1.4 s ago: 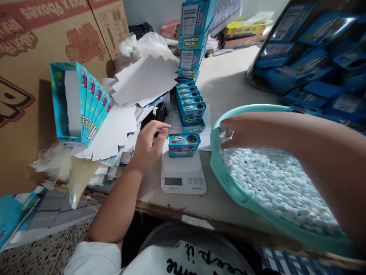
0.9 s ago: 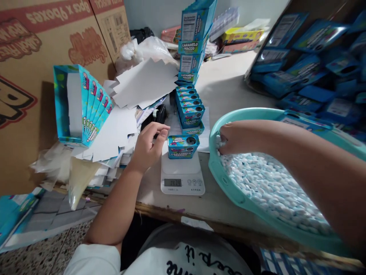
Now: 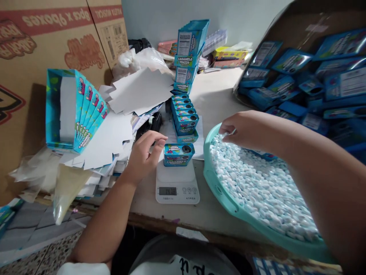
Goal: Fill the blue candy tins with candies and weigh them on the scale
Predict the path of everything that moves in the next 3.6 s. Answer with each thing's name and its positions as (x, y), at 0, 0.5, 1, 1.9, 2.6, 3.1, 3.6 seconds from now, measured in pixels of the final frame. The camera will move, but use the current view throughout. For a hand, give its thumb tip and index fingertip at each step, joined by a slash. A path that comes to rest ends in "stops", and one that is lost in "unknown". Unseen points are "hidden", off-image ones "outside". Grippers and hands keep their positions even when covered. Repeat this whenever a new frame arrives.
small white candy: (225, 134) (204, 129) (184, 141) hidden hidden hidden hidden
left hand: (164, 139)/(168, 141) (166, 141)/(170, 143) (167, 142)/(171, 144) (165, 145)/(166, 148) (179, 159)/(181, 147) (154, 136)/(161, 134) (155, 138)/(161, 138)
right hand: (226, 137)/(221, 137) (199, 133)/(199, 131) (181, 144)/(181, 142) (186, 146)/(169, 146) unknown

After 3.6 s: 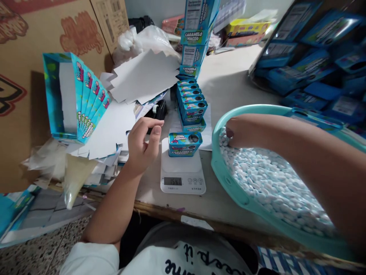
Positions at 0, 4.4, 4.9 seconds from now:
right hand: (236, 141)/(234, 142) outside outside

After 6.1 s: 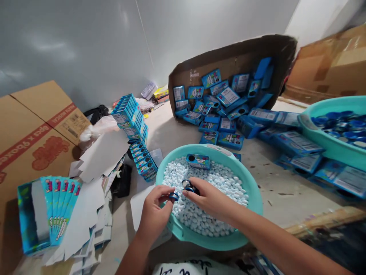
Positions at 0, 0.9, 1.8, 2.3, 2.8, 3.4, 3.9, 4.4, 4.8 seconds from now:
handful of blue caps: (189, 187) (189, 196) (190, 197) (190, 196) (191, 194) (196, 196) stops
left hand: (172, 197)/(176, 190) (137, 156)/(137, 155) (139, 138)/(137, 139) (138, 135)/(136, 136) (141, 138)/(138, 139) (173, 177)/(177, 176) (140, 140)/(137, 143) unknown
right hand: (182, 190)/(191, 194) (189, 197)/(185, 198) (192, 200)/(186, 196) (190, 201)/(186, 197) (191, 200)/(187, 195) (195, 190)/(192, 188) (196, 187)/(195, 188) (197, 186)/(195, 185) (195, 183)/(195, 183)

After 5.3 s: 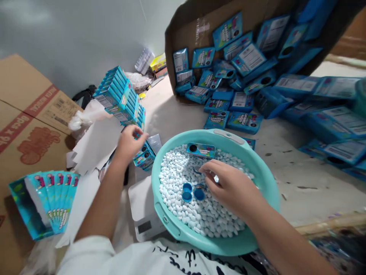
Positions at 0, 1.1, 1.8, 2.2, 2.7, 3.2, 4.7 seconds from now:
round blue cap: (187, 196) (187, 196) (187, 196) (187, 188) hidden hidden hidden
left hand: (146, 135)/(142, 136) (139, 132)/(132, 128) (152, 142)/(151, 134) (186, 181)/(189, 182) (142, 138)/(138, 137) (144, 140)/(136, 131) unknown
right hand: (206, 172)/(199, 174) (202, 176)/(201, 178) (203, 174)/(200, 177) (202, 174)/(199, 177) (198, 170)/(198, 175) (199, 169)/(199, 173) (205, 171)/(201, 174)

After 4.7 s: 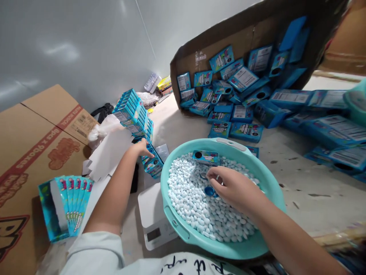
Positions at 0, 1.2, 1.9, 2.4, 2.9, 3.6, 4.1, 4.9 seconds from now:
right hand: (211, 177)/(207, 180) (216, 170)/(212, 172) (213, 169)/(210, 173) (211, 171)/(209, 174) (211, 171)/(208, 174) (210, 171)/(208, 174) stops

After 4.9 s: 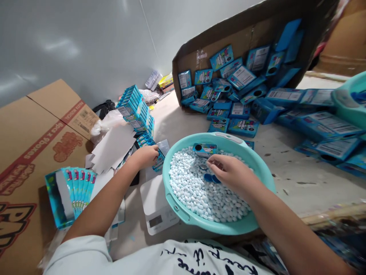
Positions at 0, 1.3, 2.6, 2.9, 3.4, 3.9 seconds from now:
display tray of blue candy tins: (151, 150) (151, 150) hidden (150, 152) (148, 151) (144, 155)
right hand: (208, 162)/(208, 167) (208, 163)/(208, 168) (206, 166)/(206, 170) (205, 168)/(205, 172) (204, 169)/(205, 172) (202, 173)/(204, 172)

